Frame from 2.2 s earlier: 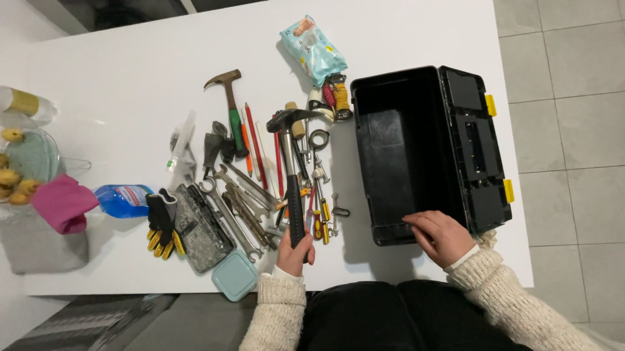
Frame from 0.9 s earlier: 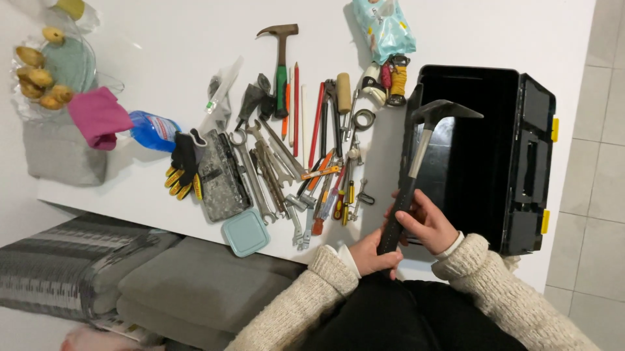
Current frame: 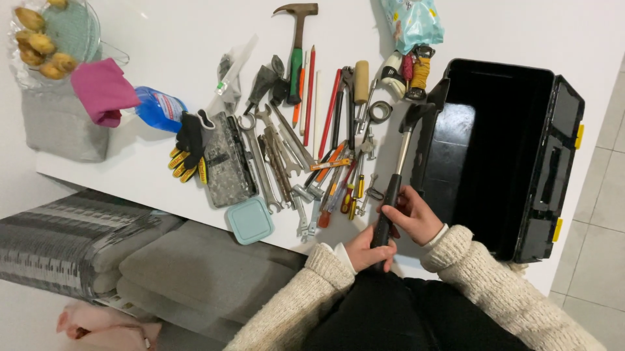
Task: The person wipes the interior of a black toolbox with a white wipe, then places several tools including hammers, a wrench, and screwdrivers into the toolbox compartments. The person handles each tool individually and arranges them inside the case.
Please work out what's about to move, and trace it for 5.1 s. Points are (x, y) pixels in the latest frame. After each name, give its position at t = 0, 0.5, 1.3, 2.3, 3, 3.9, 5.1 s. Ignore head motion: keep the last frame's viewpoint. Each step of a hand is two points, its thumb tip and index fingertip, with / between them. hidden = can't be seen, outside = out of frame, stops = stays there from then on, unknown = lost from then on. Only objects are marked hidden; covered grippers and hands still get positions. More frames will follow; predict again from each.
black-handled steel claw hammer: (398, 173) (460, 173) (463, 158) stops
left hand: (396, 250)/(394, 235) (402, 234)/(405, 224) (388, 228)/(388, 224) (417, 225)/(412, 205) (415, 226)/(410, 205) (358, 203)/(355, 210) (311, 98)/(291, 103)
right hand: (380, 210)/(385, 198) (443, 201)/(450, 187) (450, 169)/(468, 165) (450, 172)/(471, 153) (463, 201)/(458, 188) (428, 220)/(425, 210) (425, 218)/(424, 212)

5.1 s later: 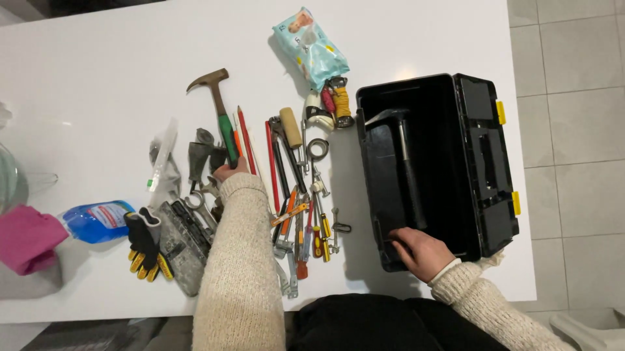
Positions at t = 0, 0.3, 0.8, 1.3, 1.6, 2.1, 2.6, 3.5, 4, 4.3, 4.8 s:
green-handled rusty hammer: (223, 115) (228, 114) (246, 131) (431, 197) (408, 190) (399, 167) (385, 172) stops
left hand: (248, 159)/(231, 168) (259, 145)/(242, 153) (275, 187)/(271, 189) (418, 266)/(414, 258) (385, 249)/(388, 245) (382, 256)/(386, 252) (379, 251)/(382, 247) (386, 256)/(377, 250) (387, 256)/(377, 250) (385, 256)/(376, 249) (315, 248)/(314, 246)
right hand: (392, 243)/(390, 235) (392, 240)/(389, 234) (396, 236)/(387, 229) (429, 219)/(411, 204) (408, 214)/(408, 198) (397, 183)/(405, 171) (386, 190)/(396, 172) (397, 180)/(396, 168) (395, 208)/(383, 203) (394, 207)/(380, 199) (400, 239)/(392, 228)

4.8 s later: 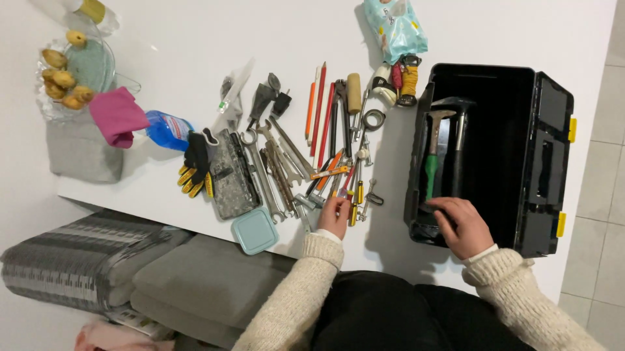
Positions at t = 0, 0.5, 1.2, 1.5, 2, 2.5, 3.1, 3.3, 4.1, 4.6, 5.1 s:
large silver flare-nut wrench: (262, 175) (262, 175) (263, 171) (265, 170) (288, 164) (446, 164) (467, 171) (465, 168) (474, 164) (476, 164) (469, 164)
left hand: (347, 205)/(347, 204) (286, 202)/(271, 188) (280, 198)/(264, 189) (281, 195)/(271, 187) (306, 192)/(291, 179) (436, 207)/(431, 185) (464, 188)/(461, 177) (464, 188)/(461, 174) (474, 203)/(478, 184) (470, 207)/(471, 187) (463, 198)/(466, 190)
right hand: (434, 214)/(429, 203) (443, 214)/(436, 202) (449, 211)/(440, 200) (447, 212)/(438, 201) (447, 211)/(438, 203) (445, 198)/(443, 177) (525, 225)/(513, 215) (521, 228)/(510, 218) (511, 228)/(498, 219) (510, 232)/(497, 223) (509, 235)/(498, 226)

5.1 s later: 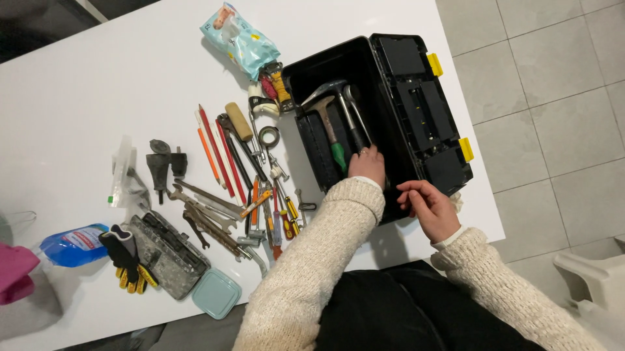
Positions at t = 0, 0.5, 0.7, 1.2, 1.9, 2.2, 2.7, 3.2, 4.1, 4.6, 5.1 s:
large silver flare-nut wrench: (366, 135) (359, 117) (362, 116) (368, 148) (390, 150) (367, 143) (369, 139) (355, 110) (366, 141) (365, 144) (367, 136)
left hand: (378, 166)/(378, 156) (371, 135)/(356, 122) (367, 133)/(354, 122) (366, 137)/(365, 136) (386, 149)/(390, 144) (364, 134)/(365, 126) (367, 135)/(362, 129) (359, 128)/(357, 115) (353, 101)/(356, 99) (352, 102)/(354, 102) (380, 192)/(376, 159)
right hand: (412, 191)/(400, 187) (420, 187)/(407, 184) (420, 188)/(407, 185) (405, 161)/(391, 150) (396, 149)/(393, 138) (405, 142)/(396, 133) (393, 182)/(381, 179) (390, 188)/(377, 186) (399, 193)/(385, 190) (427, 176)/(415, 174) (417, 180)/(405, 178)

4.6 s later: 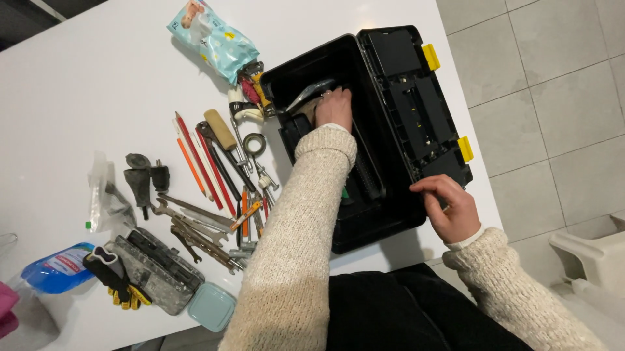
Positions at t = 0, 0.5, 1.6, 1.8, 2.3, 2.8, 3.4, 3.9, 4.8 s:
left hand: (343, 99)/(345, 100) (376, 194)/(371, 160) (366, 159)/(363, 146) (374, 169)/(374, 168) (287, 217)/(319, 207) (246, 251)/(255, 240) (223, 251)/(221, 243) (224, 236)/(208, 239) (226, 236)/(207, 245)
right hand: (427, 191)/(413, 189) (416, 196)/(403, 196) (408, 200)/(394, 201) (393, 202)/(382, 197) (297, 278)/(272, 246) (339, 220)/(325, 202) (358, 211)/(347, 207) (358, 213)/(347, 213) (358, 220)/(348, 218)

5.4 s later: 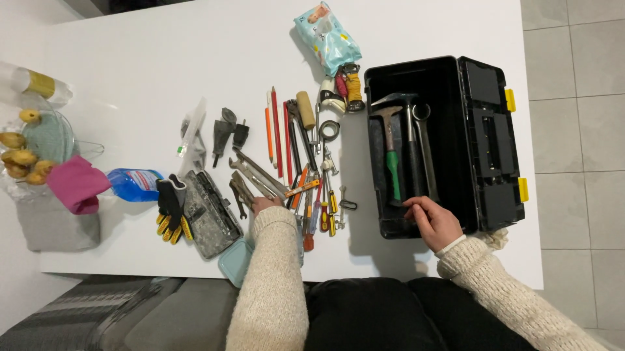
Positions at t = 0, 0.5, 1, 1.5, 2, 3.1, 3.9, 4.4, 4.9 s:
silver open-ended wrench: (258, 182) (257, 182) (249, 186) (370, 144) (426, 161) (425, 154) stops
left hand: (281, 201)/(267, 205) (279, 201)/(273, 206) (268, 204)/(264, 204) (386, 184)/(375, 172) (432, 187)/(423, 185) (440, 196)/(444, 190) (314, 208)/(319, 220) (266, 206)/(262, 193) (278, 186)/(282, 175)
right hand: (416, 207)/(405, 205) (414, 206)/(405, 203) (412, 205)/(403, 202) (443, 203)/(430, 200) (485, 222)/(472, 218) (469, 217)/(455, 215) (413, 207)/(401, 205) stops

